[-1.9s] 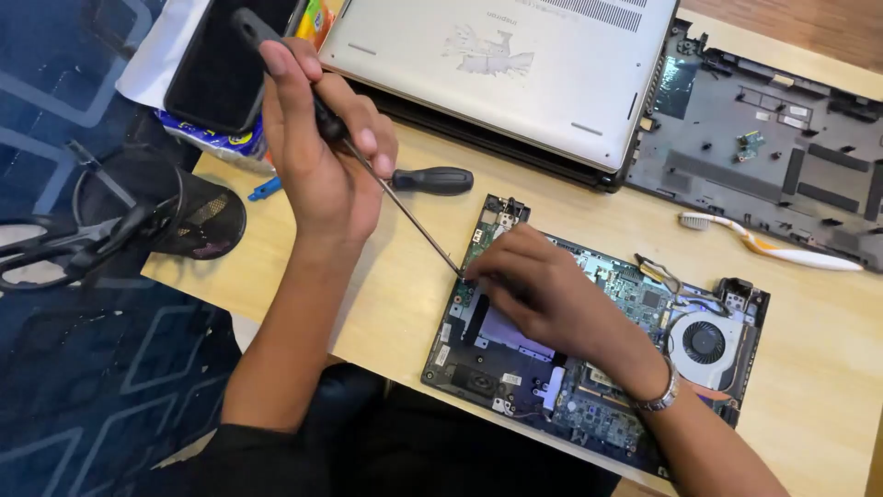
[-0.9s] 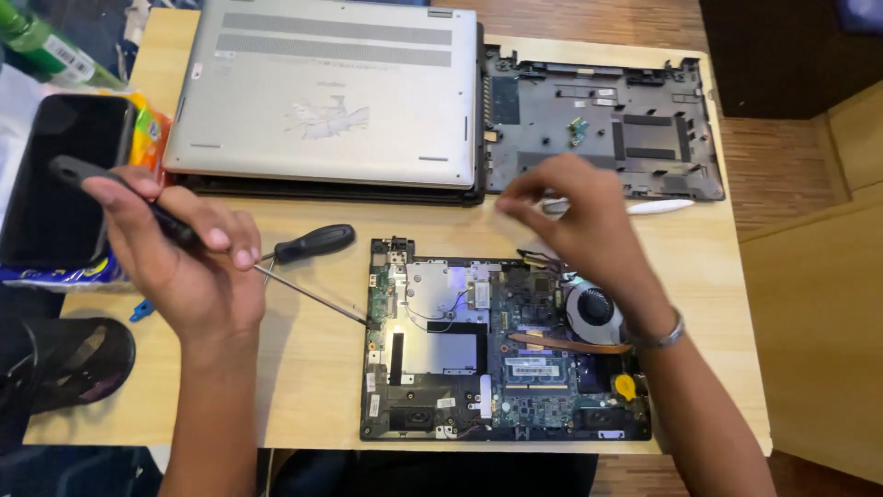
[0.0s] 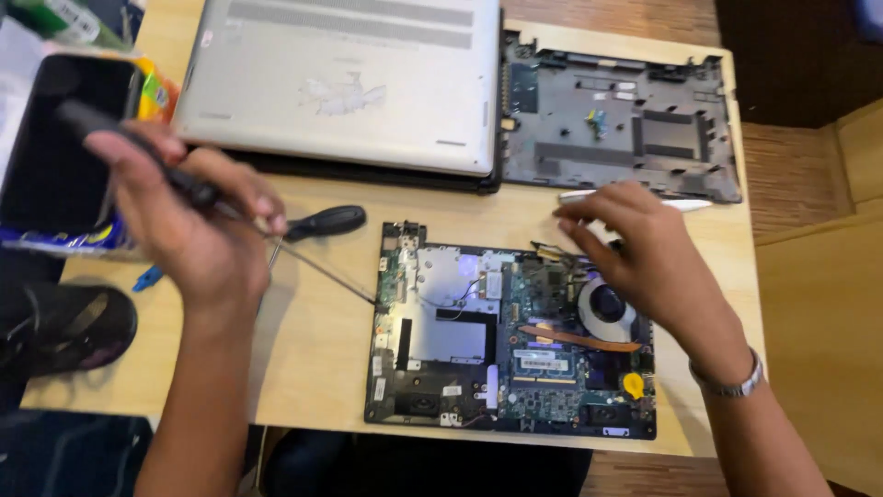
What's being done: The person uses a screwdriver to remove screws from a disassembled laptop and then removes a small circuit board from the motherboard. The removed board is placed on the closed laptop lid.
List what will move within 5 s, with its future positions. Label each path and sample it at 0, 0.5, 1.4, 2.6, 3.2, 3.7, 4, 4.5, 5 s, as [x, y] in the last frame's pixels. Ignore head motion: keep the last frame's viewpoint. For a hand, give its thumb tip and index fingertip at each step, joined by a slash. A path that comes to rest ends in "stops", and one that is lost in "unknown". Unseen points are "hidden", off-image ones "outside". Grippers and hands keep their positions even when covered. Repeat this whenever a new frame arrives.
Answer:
long black screwdriver: [223, 207] [191, 210] [178, 210] [200, 218] [220, 207] [213, 212] [209, 217] [226, 218] [243, 225]
small green circuit board: [388, 283] [381, 296] [386, 293] [617, 151] [584, 131] [578, 128] stops
left hand: [104, 155]/[184, 151] [79, 151]/[166, 156] [64, 150]/[155, 162] [87, 156]/[172, 168] [122, 143]/[196, 157] [106, 147]/[185, 161] [93, 156]/[182, 169] [128, 144]/[202, 166] [212, 134]/[230, 164]
right hand: [561, 233]/[558, 217] [387, 322]/[396, 276] [394, 315]/[403, 279] [623, 158]/[643, 149] [589, 150]/[609, 121] [588, 141]/[591, 102] [636, 145]/[635, 118] [632, 216]/[630, 206] [612, 227]/[611, 228]

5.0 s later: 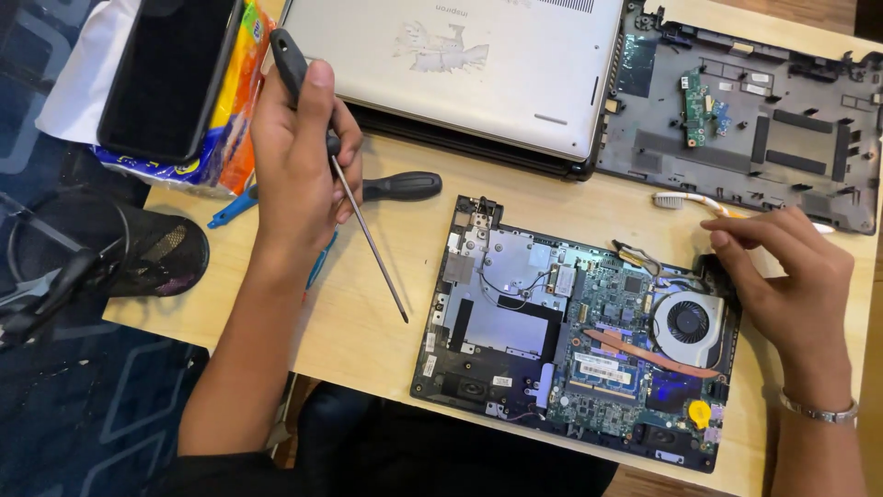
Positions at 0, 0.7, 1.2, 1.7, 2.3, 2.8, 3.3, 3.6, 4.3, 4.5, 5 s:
long black screwdriver: [338, 168] [309, 169] [304, 172] [334, 171] [407, 231] [408, 255] stops
left hand: [322, 65]/[331, 101] [315, 71]/[331, 102] [314, 72]/[330, 103] [322, 72]/[336, 102] [448, 164]/[424, 136] [459, 205]/[447, 177] [476, 209]/[489, 200] [477, 205]/[501, 194] [482, 198]/[515, 193] [472, 195]/[516, 191] [474, 205]/[507, 204]
right hand: [714, 231]/[713, 231] [472, 348]/[446, 260] [461, 356]/[445, 268] [473, 352]/[466, 271] [659, 239]/[652, 217] [660, 256]/[650, 231] [643, 270]/[628, 241] [600, 302]/[580, 248] [602, 301]/[585, 243] [604, 298]/[586, 239] [592, 301]/[571, 246]

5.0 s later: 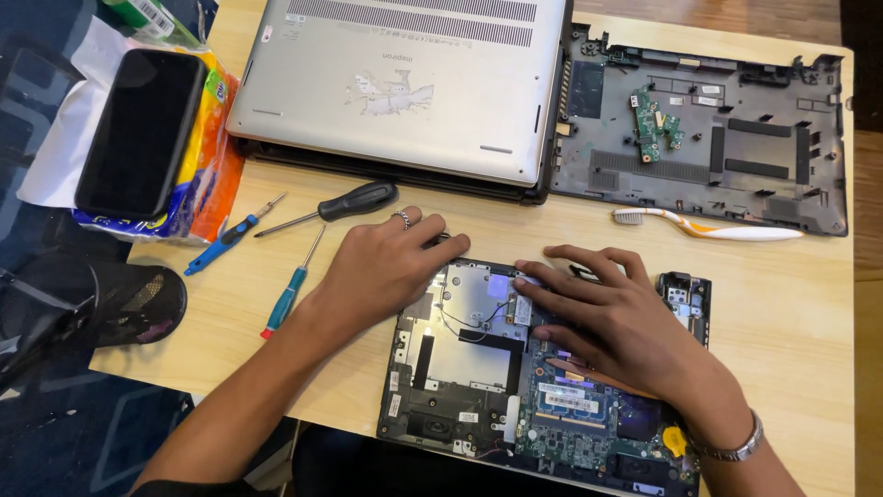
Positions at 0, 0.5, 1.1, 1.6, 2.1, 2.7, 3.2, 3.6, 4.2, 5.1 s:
small teal screwdriver with red cap: [297, 279] [297, 279] [297, 279] [297, 279] [297, 279] [297, 279] [297, 291] [294, 299] stops
left hand: [425, 247]/[454, 245] [442, 246]/[446, 237] [403, 260]/[444, 233] [436, 241]/[440, 232] [428, 248]/[442, 241] [434, 242]/[439, 238] [289, 311]/[286, 284] [293, 327]/[289, 307] [285, 322]/[284, 304] [286, 317]/[284, 304]
right hand: [542, 336]/[514, 283] [541, 337]/[511, 280] [541, 333]/[511, 283] [474, 301]/[456, 251] [469, 296]/[452, 247] [464, 291]/[457, 246] [469, 314]/[447, 261] [512, 400]/[472, 345] [521, 375]/[506, 314] [645, 382]/[631, 344]

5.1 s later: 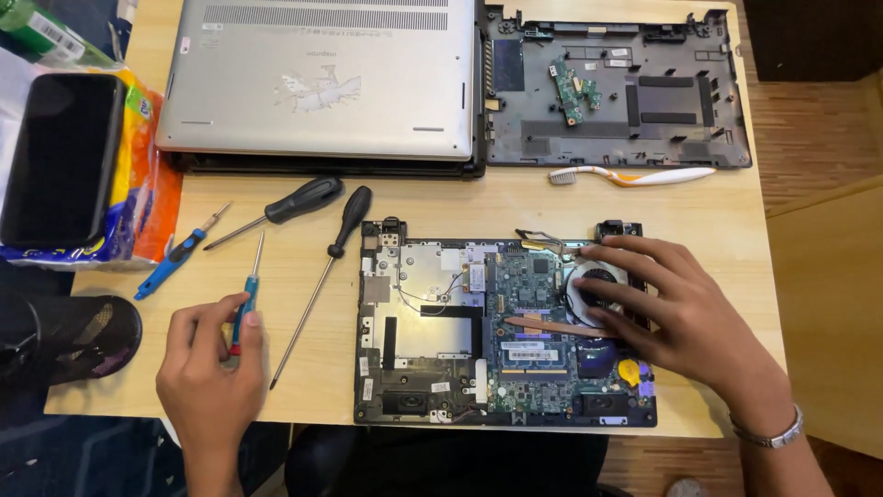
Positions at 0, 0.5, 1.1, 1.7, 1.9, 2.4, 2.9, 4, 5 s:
left hand: [249, 312]/[245, 300] [239, 312]/[240, 295] [236, 309]/[235, 295] [233, 307]/[233, 295] [238, 310]/[236, 295] [240, 310]/[239, 297] [242, 311]/[241, 299] [238, 300]/[238, 288] [268, 232]/[259, 198]
right hand: [594, 315]/[576, 281] [604, 331]/[579, 300] [648, 297]/[641, 281] [641, 304]/[634, 249] [636, 321]/[630, 250] [642, 324]/[635, 247] [652, 322]/[643, 248] [471, 275]/[449, 238] [486, 267]/[464, 241]

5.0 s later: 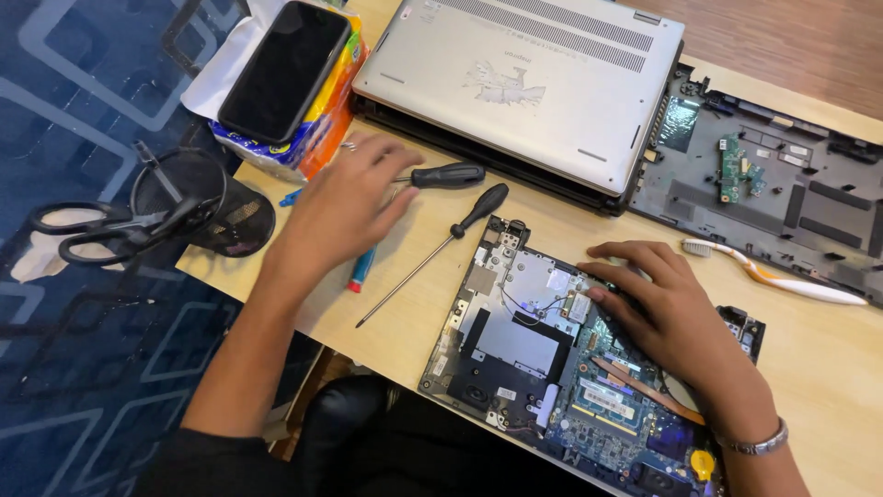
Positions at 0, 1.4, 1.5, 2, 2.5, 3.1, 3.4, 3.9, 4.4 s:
short black screwdriver: [419, 177] [597, 243] [598, 241] [629, 268] [652, 263] [653, 261] [635, 261] [668, 260] [692, 251]
left hand: [414, 191]/[418, 159] [588, 245]/[599, 192] [594, 255]/[602, 200] [642, 284]/[645, 251] [670, 278]/[701, 238] [661, 277]/[681, 219] [670, 307]/[621, 248] [718, 300]/[638, 253] [700, 255]/[660, 229]
right hand: [594, 300]/[580, 267] [599, 293]/[588, 267] [597, 294]/[586, 264] [615, 297]/[604, 265] [607, 287]/[610, 294] [615, 284]/[597, 278] [620, 295]/[595, 260] [624, 276]/[612, 283] [627, 271]/[618, 272]

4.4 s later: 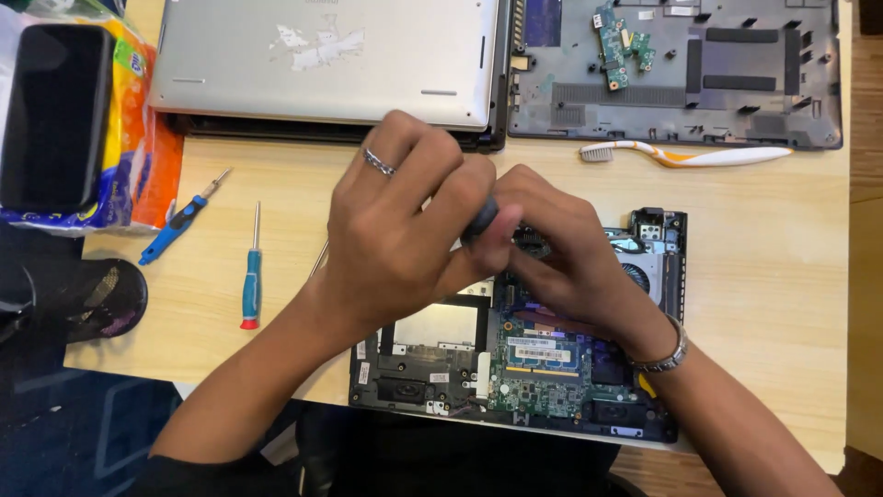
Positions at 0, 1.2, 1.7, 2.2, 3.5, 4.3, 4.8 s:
long black screwdriver: [323, 254] [323, 254] [306, 250] [288, 246] [130, 250] [341, 179] [372, 207]
short black screwdriver: [483, 218] [522, 225] [521, 200] [605, 133] [363, 167] stops
left hand: [515, 210]/[481, 183] [515, 255]/[579, 195] [514, 230]/[520, 171] [360, 211]/[364, 206] [237, 197]/[118, 87] [323, 155]/[222, 66] [401, 198]/[342, 113]
right hand: [489, 230]/[485, 231] [523, 252]/[523, 264] [511, 228]/[483, 197] [600, 135]/[594, 102] [486, 231]/[466, 213] [490, 249]/[464, 228] [490, 245]/[464, 228]

